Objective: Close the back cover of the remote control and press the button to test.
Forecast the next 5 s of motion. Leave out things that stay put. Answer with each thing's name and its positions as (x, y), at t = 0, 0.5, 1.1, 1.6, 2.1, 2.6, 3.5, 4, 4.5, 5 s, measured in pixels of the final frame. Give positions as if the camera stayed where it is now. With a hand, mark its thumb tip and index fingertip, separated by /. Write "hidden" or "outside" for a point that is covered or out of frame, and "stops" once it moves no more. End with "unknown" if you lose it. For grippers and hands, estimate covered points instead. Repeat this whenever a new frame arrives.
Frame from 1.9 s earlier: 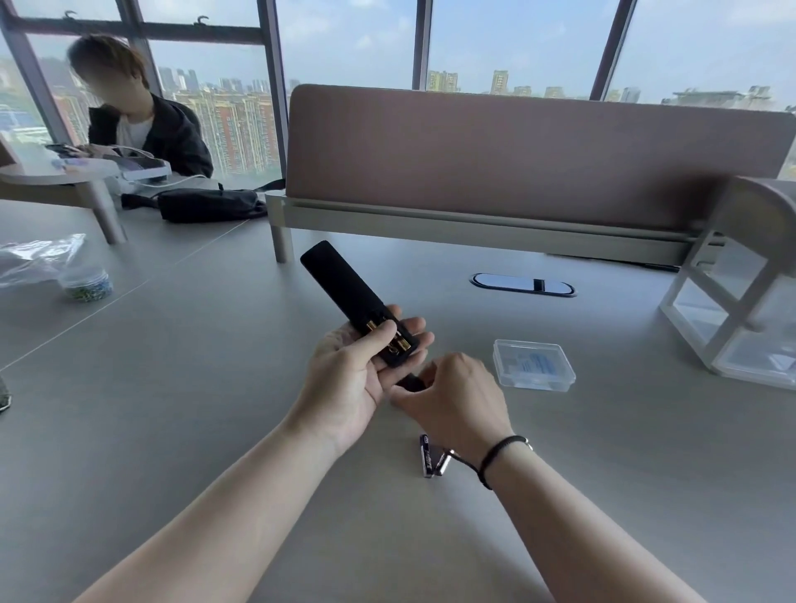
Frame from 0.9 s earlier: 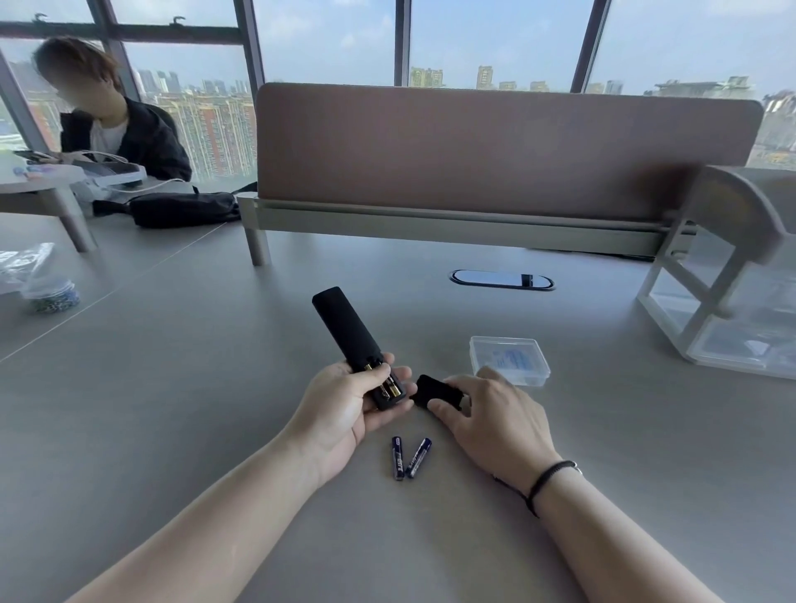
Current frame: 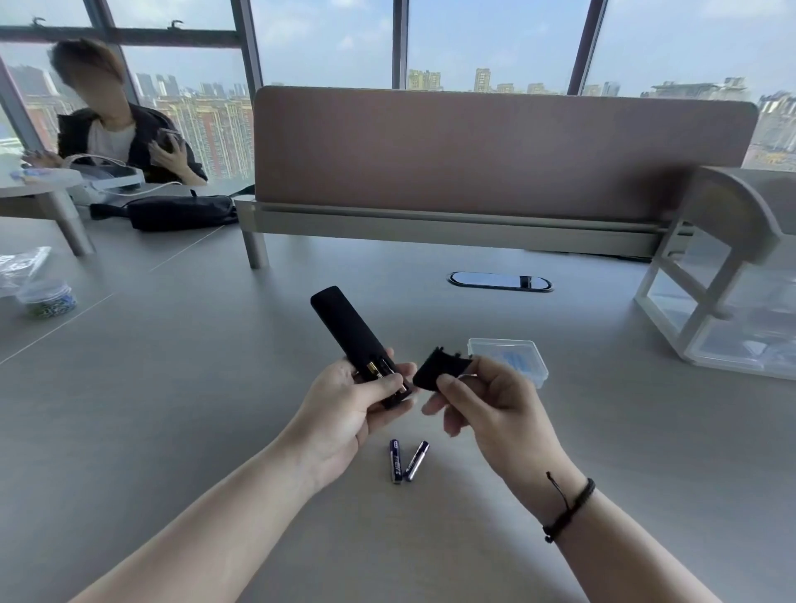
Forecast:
black remote control: (361, 346) (383, 347) (386, 350) (385, 353) (389, 357) (378, 354) (389, 354) stops
black battery cover: (442, 370) (422, 397) (413, 413) (406, 415) (402, 413) (398, 409) (416, 410) (419, 412) (392, 408) (394, 414)
left hand: (399, 380)/(397, 358) (421, 377)/(423, 365) (418, 388)/(424, 372) (421, 384)/(426, 376) (422, 373)/(424, 368) (416, 370)/(414, 361) (410, 361)/(431, 354) (421, 377)/(432, 365) (399, 358)/(425, 366) (377, 340)/(433, 367)
right hand: (442, 378)/(439, 380) (429, 395)/(420, 388) (415, 405)/(426, 383) (410, 408)/(416, 393) (380, 448)/(405, 387) (374, 435)/(409, 394) (381, 421)/(419, 401) (399, 415)/(418, 400) (383, 438)/(408, 408) (387, 435)/(395, 388)

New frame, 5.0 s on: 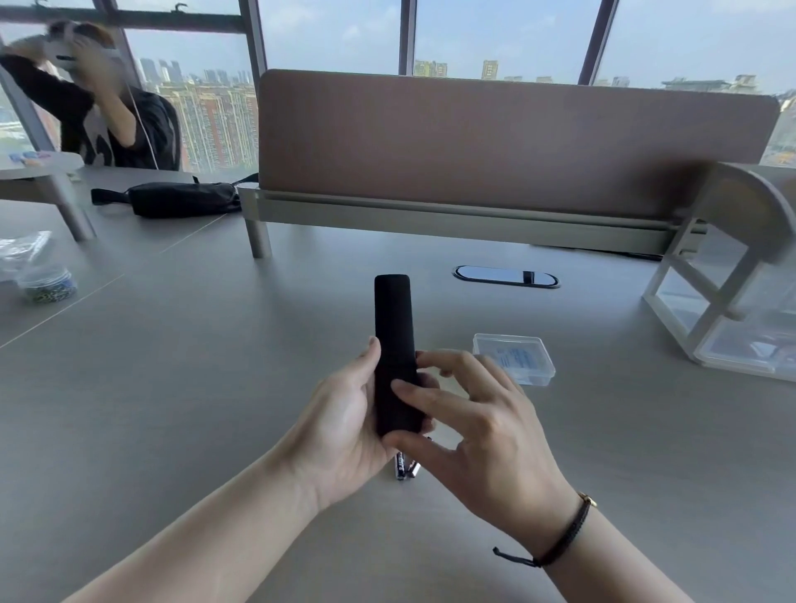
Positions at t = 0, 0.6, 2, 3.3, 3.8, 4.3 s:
black remote control: (397, 354) (402, 362) (430, 408) (438, 412) (441, 413) (448, 423)
left hand: (383, 333)/(441, 362) (391, 342)/(439, 374) (442, 391)/(476, 391) (448, 419)/(482, 394) (451, 415)/(480, 384) (459, 426)/(489, 396)
right hand: (392, 430)/(400, 383) (391, 439)/(402, 402) (445, 381)/(419, 387) (444, 382)/(426, 390) (442, 382)/(429, 387) (452, 382)/(449, 395)

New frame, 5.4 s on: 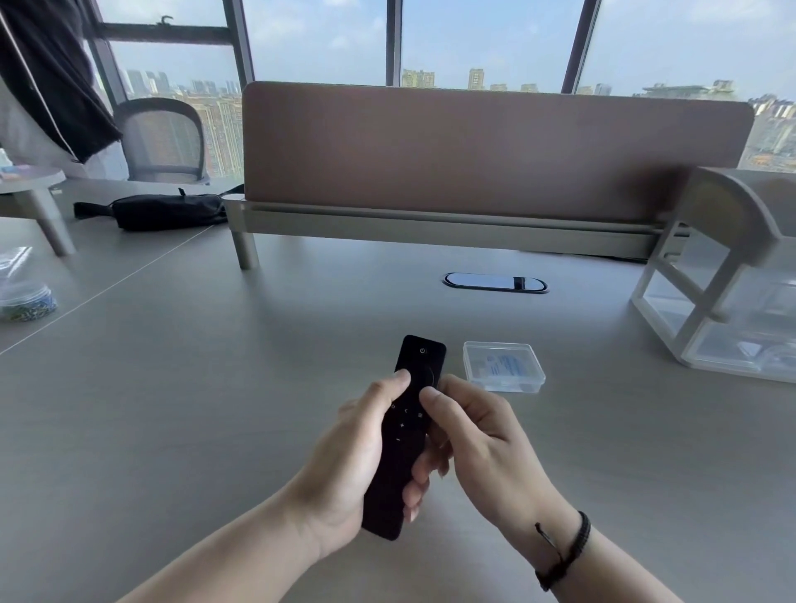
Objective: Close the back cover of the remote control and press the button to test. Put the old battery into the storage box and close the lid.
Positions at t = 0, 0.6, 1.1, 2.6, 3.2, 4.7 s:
black remote control: (404, 435) (418, 443) (360, 390) (319, 403) stops
pair of dark batteries: hidden hidden hidden (403, 470) (412, 460) (438, 394)
small clear plastic storage box: (504, 367) (504, 367) (504, 367) (504, 367) (504, 367) (407, 394)
left hand: (418, 374)/(439, 452) (436, 406)/(457, 442) (366, 355)/(377, 369) (407, 391)/(407, 416) (409, 391)/(405, 421) (398, 402)/(402, 378)
right hand: (424, 389)/(427, 432) (430, 390)/(427, 437) (460, 363)/(437, 374) (395, 491)/(386, 472) (399, 488)/(390, 456) (450, 401)/(436, 386)

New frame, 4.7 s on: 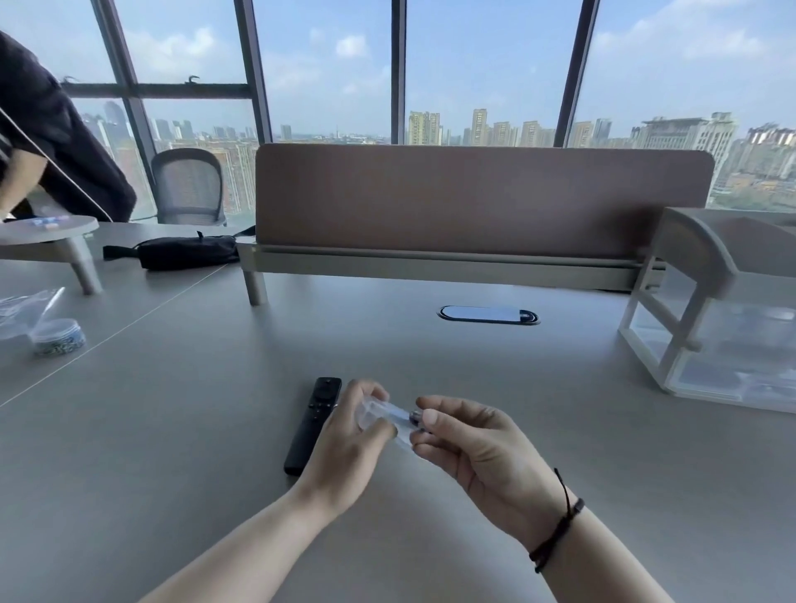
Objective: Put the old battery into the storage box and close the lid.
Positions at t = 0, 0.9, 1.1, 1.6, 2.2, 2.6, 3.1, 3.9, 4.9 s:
pair of dark batteries: (419, 420) (427, 414) (419, 424) (414, 440) (438, 425) (429, 458) (411, 467) (405, 456) (405, 454)
small clear plastic storage box: (391, 420) (388, 417) (385, 420) (400, 411) (436, 460) (439, 465) (441, 454) (433, 453) (435, 452)
left hand: (386, 428)/(390, 406) (415, 436)/(386, 397) (424, 428)/(390, 395) (421, 432)/(383, 379) (439, 498)/(405, 402) (436, 504)/(426, 427) (441, 507)/(418, 437) (433, 489)/(412, 411) (432, 488)/(411, 442)
right hand: (427, 426)/(417, 413) (436, 414)/(423, 410) (428, 425)/(415, 419) (419, 444)/(405, 424) (424, 439)/(435, 408) (415, 480)/(421, 448) (411, 495)/(409, 446) (481, 366)/(478, 380) (432, 472)/(438, 442)

